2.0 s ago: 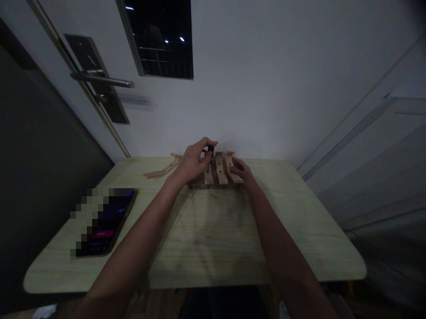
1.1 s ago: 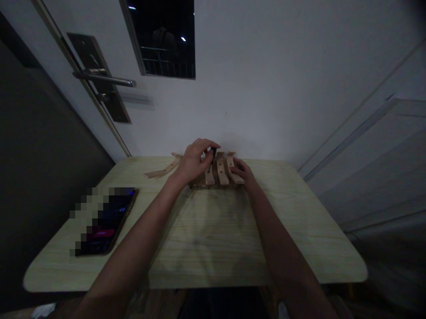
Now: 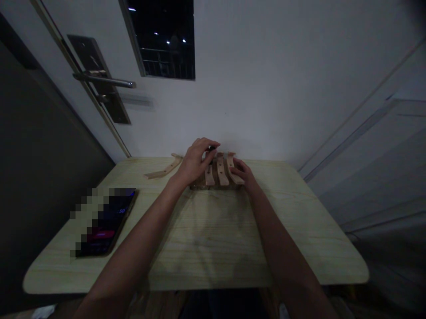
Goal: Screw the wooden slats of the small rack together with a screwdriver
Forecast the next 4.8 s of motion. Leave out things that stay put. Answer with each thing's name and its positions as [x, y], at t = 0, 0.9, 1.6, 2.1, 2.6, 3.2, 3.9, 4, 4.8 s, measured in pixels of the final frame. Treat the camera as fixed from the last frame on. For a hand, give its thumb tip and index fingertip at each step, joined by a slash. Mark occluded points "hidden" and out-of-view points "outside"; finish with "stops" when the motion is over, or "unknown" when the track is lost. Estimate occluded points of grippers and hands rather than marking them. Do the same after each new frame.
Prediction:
left hand: [215, 151]/[220, 148] [212, 152]/[219, 150] [210, 151]/[219, 148] [212, 151]/[218, 148] [216, 153]/[218, 148] [214, 152]/[218, 148] [206, 152]/[219, 149] stops

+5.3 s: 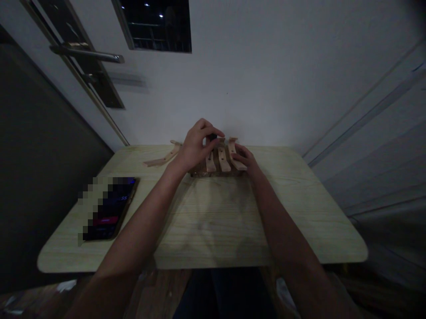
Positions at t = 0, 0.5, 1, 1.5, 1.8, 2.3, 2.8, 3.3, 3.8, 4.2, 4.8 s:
left hand: [218, 140]/[223, 136] [211, 141]/[224, 124] [221, 140]/[222, 135] [210, 138]/[219, 130] [214, 137]/[218, 134] [209, 137]/[217, 129] [213, 138]/[217, 134] stops

